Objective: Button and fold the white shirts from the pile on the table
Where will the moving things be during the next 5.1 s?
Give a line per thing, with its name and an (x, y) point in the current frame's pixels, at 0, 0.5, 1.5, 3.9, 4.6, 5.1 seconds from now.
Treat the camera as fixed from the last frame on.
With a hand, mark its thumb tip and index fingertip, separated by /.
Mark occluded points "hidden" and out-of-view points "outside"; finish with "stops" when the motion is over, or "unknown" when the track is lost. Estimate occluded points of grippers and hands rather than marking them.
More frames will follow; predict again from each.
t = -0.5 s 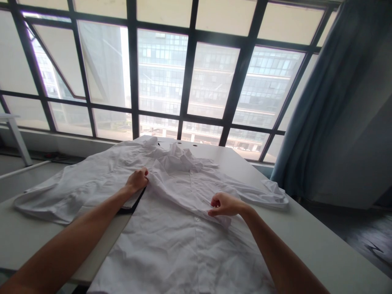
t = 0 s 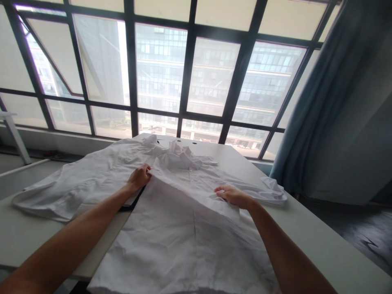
left hand: (148, 174)/(150, 170) (150, 175)/(155, 173) (151, 175)/(149, 177) (167, 175)/(165, 169) (157, 205)/(157, 199) (157, 208)/(159, 204)
right hand: (214, 193)/(213, 194) (230, 218)/(225, 204) (219, 211)/(222, 208) (264, 165)/(266, 161) (224, 194)/(213, 189) (229, 189)/(221, 188)

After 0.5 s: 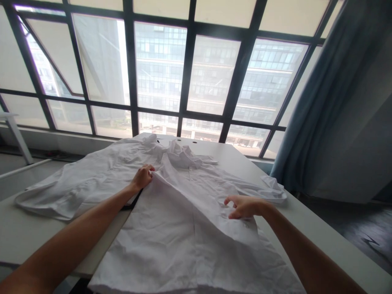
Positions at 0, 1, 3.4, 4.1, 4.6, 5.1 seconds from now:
left hand: (150, 175)/(155, 172) (151, 175)/(149, 177) (167, 174)/(165, 168) (157, 205)/(157, 199) (156, 208)/(158, 203) (148, 198)/(154, 198)
right hand: (230, 217)/(225, 203) (219, 210)/(222, 207) (264, 165)/(266, 160) (223, 193)/(213, 188) (229, 188)/(221, 187) (227, 192)/(224, 193)

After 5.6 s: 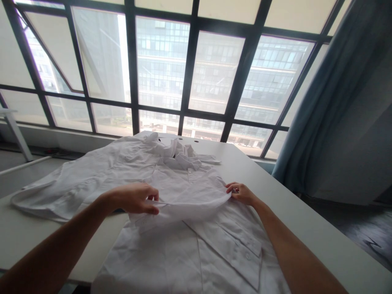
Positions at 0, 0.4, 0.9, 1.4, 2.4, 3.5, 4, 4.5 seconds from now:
left hand: (155, 211)/(155, 206) (151, 214)/(159, 218) (153, 224)/(155, 225) (167, 221)/(158, 223) (184, 215)/(187, 199) (165, 180)/(164, 173) (158, 181)/(152, 182) (168, 162)/(163, 166)
right hand: (232, 195)/(227, 194) (232, 195)/(227, 194) (232, 195)/(227, 194) (230, 191)/(227, 193) (211, 177)/(212, 172) (215, 177)/(220, 172) (235, 194)/(243, 200) unknown

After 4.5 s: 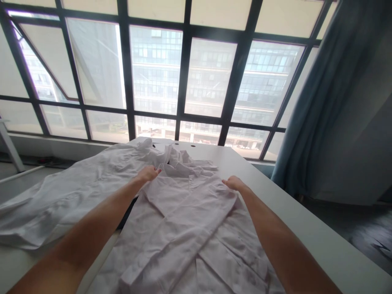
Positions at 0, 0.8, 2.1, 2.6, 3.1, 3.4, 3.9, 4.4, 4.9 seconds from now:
white button-up shirt: (187, 233) (187, 208) (189, 211) (194, 216) (201, 224) (195, 223) stops
left hand: (161, 171)/(156, 175) (164, 149)/(162, 149) (140, 207)/(139, 199) unknown

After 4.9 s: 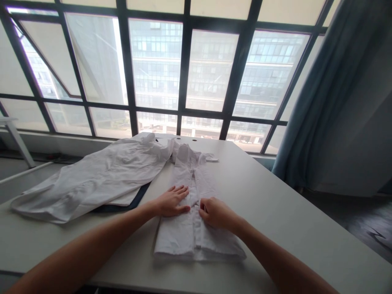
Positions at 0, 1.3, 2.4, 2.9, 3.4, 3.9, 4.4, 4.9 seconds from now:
white button-up shirt: (195, 205) (195, 211) (195, 203) (194, 206) (195, 200) (199, 194) (197, 200) (193, 206)
left hand: (190, 209)/(191, 193) (184, 173)/(183, 166) (184, 164)/(183, 164) (185, 169)/(184, 166) (208, 162)/(205, 159) (206, 159)/(203, 159) (212, 175)/(207, 172) (203, 175)/(203, 170)
right hand: (200, 211)/(202, 214) (185, 227)/(181, 204) (188, 212)/(188, 197) (185, 215)/(183, 200) (185, 220)/(182, 203) (183, 223)/(179, 201) (184, 222)/(182, 203) (200, 196)/(196, 189)

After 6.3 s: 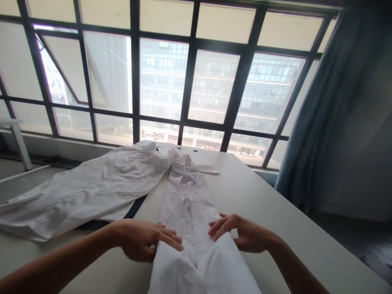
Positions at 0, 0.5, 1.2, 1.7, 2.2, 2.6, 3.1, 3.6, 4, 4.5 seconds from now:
white button-up shirt: (193, 225) (187, 219) (186, 220) (188, 220) (187, 221) (186, 230) (186, 224) (186, 221) (188, 219) (202, 210)
left hand: (159, 261)/(184, 256) (170, 196)/(168, 204) (170, 201)/(167, 193) (183, 244)/(187, 217) (186, 258)/(191, 223) (176, 213)/(179, 199) (173, 206)/(172, 193) (172, 204)/(168, 190) (175, 214)/(175, 200) (171, 209)/(169, 196)
right hand: (221, 249)/(212, 246) (208, 205)/(209, 214) (214, 210)/(215, 205) (222, 249)/(217, 217) (194, 223)/(199, 208) (192, 208)/(194, 199) (182, 196)/(187, 188) (180, 195)/(184, 186) (186, 208)/(189, 198) (199, 222)/(199, 209)

